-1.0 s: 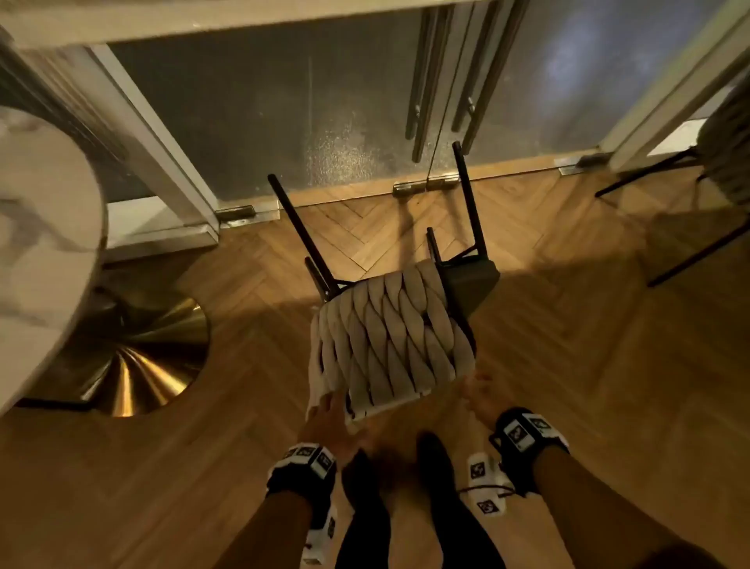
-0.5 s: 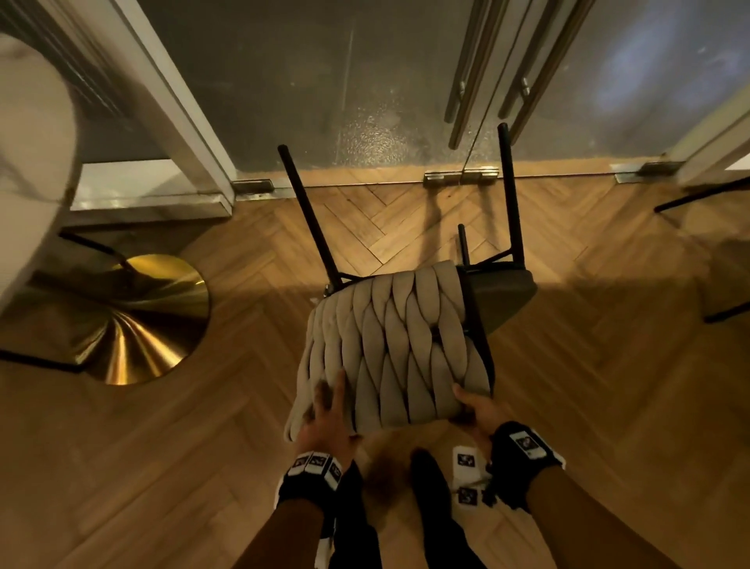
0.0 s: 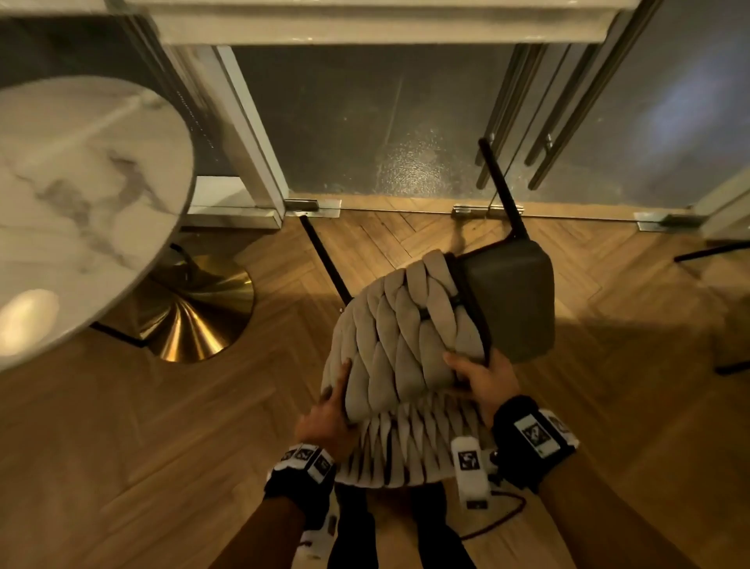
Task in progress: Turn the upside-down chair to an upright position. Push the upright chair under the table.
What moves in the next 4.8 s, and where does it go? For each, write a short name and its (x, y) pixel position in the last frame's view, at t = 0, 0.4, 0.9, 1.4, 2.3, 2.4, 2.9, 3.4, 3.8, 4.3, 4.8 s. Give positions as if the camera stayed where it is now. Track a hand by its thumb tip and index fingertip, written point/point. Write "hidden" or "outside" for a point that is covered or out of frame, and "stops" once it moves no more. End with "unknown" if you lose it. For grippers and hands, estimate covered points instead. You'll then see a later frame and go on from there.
chair with gray woven backrest and dark seat: (438, 334) (446, 324) (416, 286) (407, 286) (352, 329) (355, 324) (368, 325) (348, 323) (342, 343) (325, 328) (296, 285)
left hand: (370, 411)/(351, 356) (352, 413)/(334, 366) (313, 336)/(310, 323) (308, 314)/(306, 305) (257, 385)/(253, 392) (265, 380)/(260, 385) (254, 386)/(274, 350) (302, 450)/(297, 407) (342, 481)/(321, 443) (269, 442)/(256, 430) (249, 401)/(250, 359)
right hand: (442, 353)/(456, 333) (384, 296)/(397, 284) (481, 399)/(512, 416) (458, 424)/(459, 423) (443, 399)/(473, 403) (451, 391)/(478, 401) (404, 424)/(407, 426) (436, 355)/(456, 361) (435, 390)/(455, 376) (416, 399)/(430, 393) (357, 390)/(365, 324)

